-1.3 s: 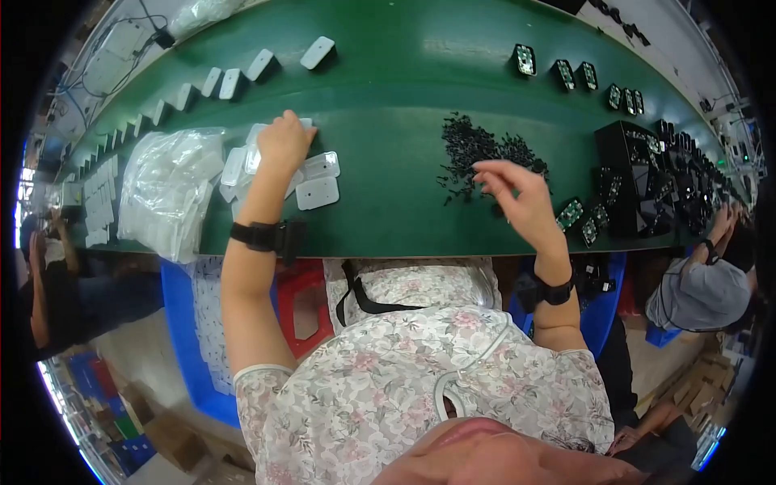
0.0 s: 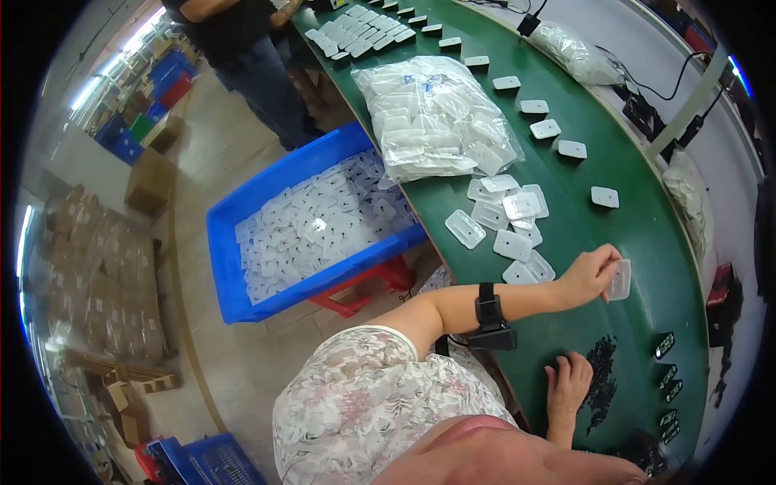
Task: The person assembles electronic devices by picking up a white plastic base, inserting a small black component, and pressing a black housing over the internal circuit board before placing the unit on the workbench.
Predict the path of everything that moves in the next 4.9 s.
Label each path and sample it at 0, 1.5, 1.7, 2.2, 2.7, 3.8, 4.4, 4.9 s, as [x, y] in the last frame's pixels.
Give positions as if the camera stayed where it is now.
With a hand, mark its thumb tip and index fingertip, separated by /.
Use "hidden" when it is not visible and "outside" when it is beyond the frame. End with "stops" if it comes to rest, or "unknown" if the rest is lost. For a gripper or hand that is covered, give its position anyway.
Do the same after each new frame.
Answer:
white plastic base: [618, 279] [601, 288] [600, 295] [601, 308] [591, 319] [598, 316] [583, 292] [575, 288]
black housing with circuit board: [663, 346] [663, 346] [663, 346] [663, 346] [663, 346] [663, 346] [663, 346] [651, 298]
small black component: hidden hidden hidden [603, 315] [598, 317] [594, 318] [583, 284] [575, 287]
left hand: [616, 263]/[618, 263] [600, 280]/[600, 270] [599, 288]/[603, 276] [597, 305]/[607, 304] [591, 313]/[593, 315] [593, 313]/[590, 314] [582, 272]/[585, 273] [575, 299]/[587, 270]
right hand: [547, 370]/[560, 357] [587, 368]/[592, 368] [602, 368]/[606, 371] [607, 323]/[615, 317] [597, 325]/[604, 323] [595, 326]/[609, 324] [633, 310]/[641, 313] [656, 291]/[661, 293]

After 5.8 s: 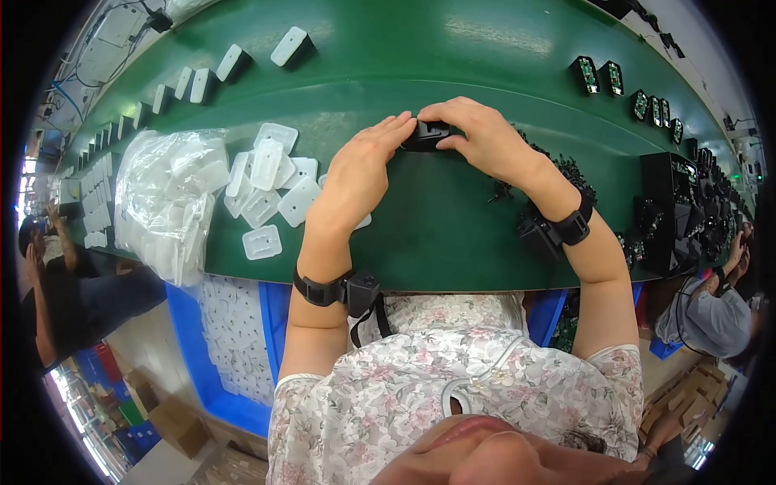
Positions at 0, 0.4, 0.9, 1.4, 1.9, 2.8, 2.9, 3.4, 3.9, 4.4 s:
white plastic base: hidden hidden hidden [436, 113] [477, 125] [456, 107] [392, 58] [349, 49] [335, 42] [335, 42]
black housing with circuit board: [429, 135] [422, 133] [427, 131] [433, 98] [473, 104] [386, 69] [379, 67] [356, 61] [346, 52] [346, 52]
left hand: [383, 150]/[413, 118] [376, 154]/[406, 122] [388, 162]/[406, 122] [409, 110]/[406, 103] [445, 129]/[431, 117] [428, 106]/[421, 107] [375, 62]/[372, 72] [341, 56]/[334, 80] [314, 67]/[289, 78] [298, 207]/[277, 190]
right hand: [446, 140]/[426, 115] [442, 145]/[420, 122] [440, 138]/[420, 115] [439, 105]/[425, 88] [473, 103]/[451, 99] [477, 115]/[466, 84] [513, 96]/[504, 63] [532, 158]/[534, 136] [530, 153]/[537, 150] [540, 154]/[552, 153]

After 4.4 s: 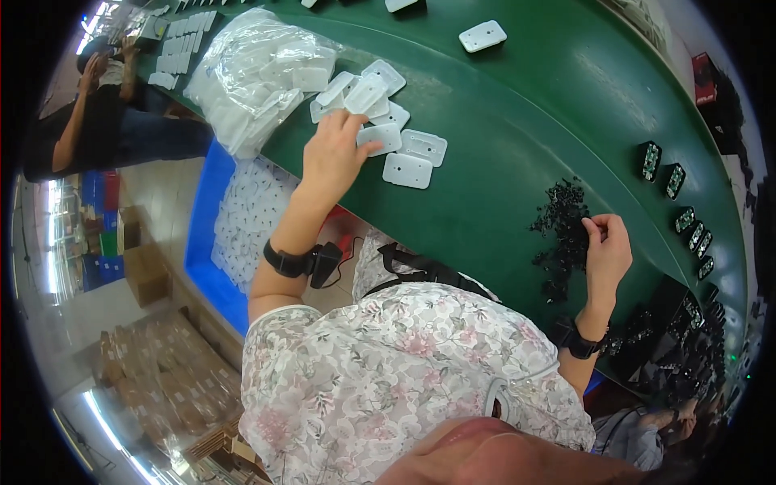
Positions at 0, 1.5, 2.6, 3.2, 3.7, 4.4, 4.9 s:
white plastic base: [380, 139] [548, 170] [550, 190] [502, 140] [513, 145] [518, 142] [522, 140]
black housing with circuit board: [649, 161] [649, 161] [649, 161] [625, 144] [567, 145] [511, 143] [526, 126]
small black component: hidden [536, 179] [538, 187] [498, 135] [515, 147] hidden hidden
left hand: [375, 143]/[365, 120] [523, 182]/[531, 173] [522, 185]/[532, 181] [500, 152]/[497, 112] [477, 143]/[500, 114] [465, 148]/[503, 132] [506, 132]/[506, 116]
right hand: [589, 218]/[598, 223] [546, 186]/[553, 185] [546, 196]/[560, 190] [618, 137]/[629, 126] [567, 161]/[580, 135] [513, 164]/[518, 137] [532, 142]/[535, 115]

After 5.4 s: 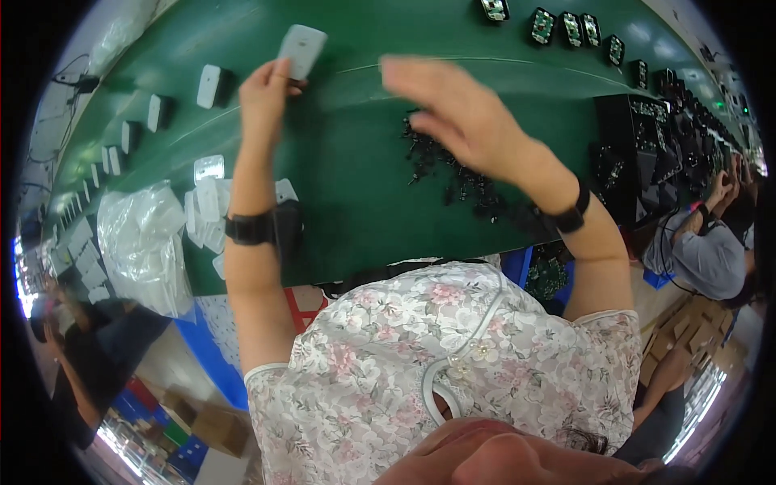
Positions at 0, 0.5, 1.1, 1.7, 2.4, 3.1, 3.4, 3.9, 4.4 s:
white plastic base: [301, 52] [272, 35] [251, 45] stops
white plastic base: [286, 192] [286, 192] [287, 190] [288, 189] [368, 161] [386, 173] [371, 142] [375, 140] [379, 155]
black housing with circuit board: [301, 80] [282, 42] [269, 47] stops
small black component: hidden hidden hidden hidden [408, 130] [378, 145] [374, 146] hidden hidden
pile of small black components: [455, 167] [455, 167] [453, 125] [463, 142] stops
left hand: [287, 59]/[292, 62] [263, 44]/[260, 56] [309, 162]/[307, 149] [281, 199]/[275, 171] [353, 150]/[352, 135] [371, 149]/[371, 144] [360, 149]/[363, 139] [368, 157]/[369, 154] [367, 162]/[370, 163]
right hand: [419, 116]/[392, 84] [432, 237]/[409, 224] [482, 143]/[485, 121] [481, 130]/[480, 125] [421, 125]/[411, 110] [391, 140]/[393, 134] [390, 145]/[397, 141] [381, 151]/[390, 149] [385, 160]/[395, 144]

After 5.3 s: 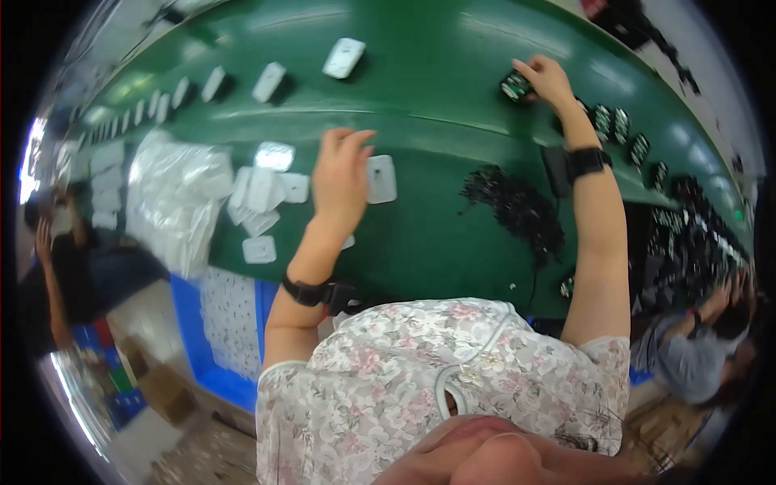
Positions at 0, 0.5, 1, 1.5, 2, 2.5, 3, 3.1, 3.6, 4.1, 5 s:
white plastic base: [381, 178] [381, 178] [381, 178] [381, 178] [381, 178] [381, 178] [381, 178] [381, 178] [382, 172] [392, 163] [410, 148]
black housing with circuit board: [518, 85] [307, 189] [250, 275] [279, 281] [288, 262] [320, 253] [398, 227] [428, 180] [402, 159] [373, 178] [401, 135]
left hand: [366, 149]/[369, 136] [353, 184]/[320, 121] [276, 227]/[279, 168] [342, 248]/[306, 192] [320, 242]/[297, 180] [292, 220]/[325, 174] [383, 183]/[405, 189] [382, 178]/[370, 169] [364, 178]/[372, 139] [349, 192]/[371, 159] [396, 141]/[396, 130]
right hand: [511, 61]/[522, 71] [359, 118]/[365, 130] [332, 205]/[309, 195] [333, 207]/[337, 189] [344, 211]/[333, 204] [366, 186]/[363, 157] [429, 211]/[390, 166] [445, 165]/[424, 127] [423, 163]/[412, 131] [400, 175]/[381, 159] [422, 148]/[413, 120]

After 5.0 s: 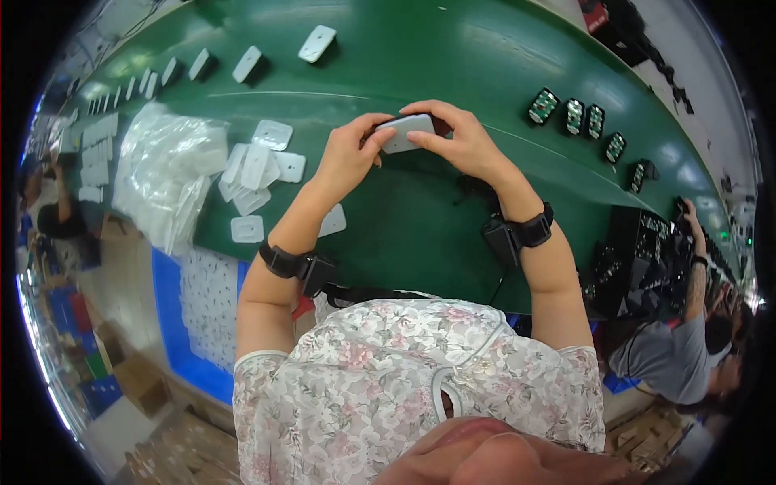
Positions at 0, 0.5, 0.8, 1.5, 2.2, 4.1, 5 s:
white plastic base: [405, 132] [414, 54] [412, 52] [412, 52] [412, 52] hidden hidden
white plastic base: [331, 221] [331, 221] [331, 221] [348, 206] [399, 162] [411, 182] [371, 163]
black housing with circuit board: [398, 119] [417, 68] [418, 64] [418, 64] [418, 64] hidden hidden
black housing with circuit board: [542, 105] [542, 105] [542, 105] [542, 105] [542, 105] [542, 105] [495, 99]
small black component: hidden hidden hidden [409, 175] [410, 167] hidden [360, 161]
left hand: [391, 126]/[391, 117] [404, 50]/[397, 62] [368, 75]/[353, 80] [347, 206]/[351, 187] [401, 176]/[403, 156] [387, 187]/[392, 182] [371, 174]/[351, 141]
right hand: [416, 134]/[409, 107] [504, 153]/[507, 144] [499, 160]/[508, 156] [420, 174]/[422, 171] [419, 163]/[424, 163] [402, 194]/[419, 180] [467, 68]/[488, 74]

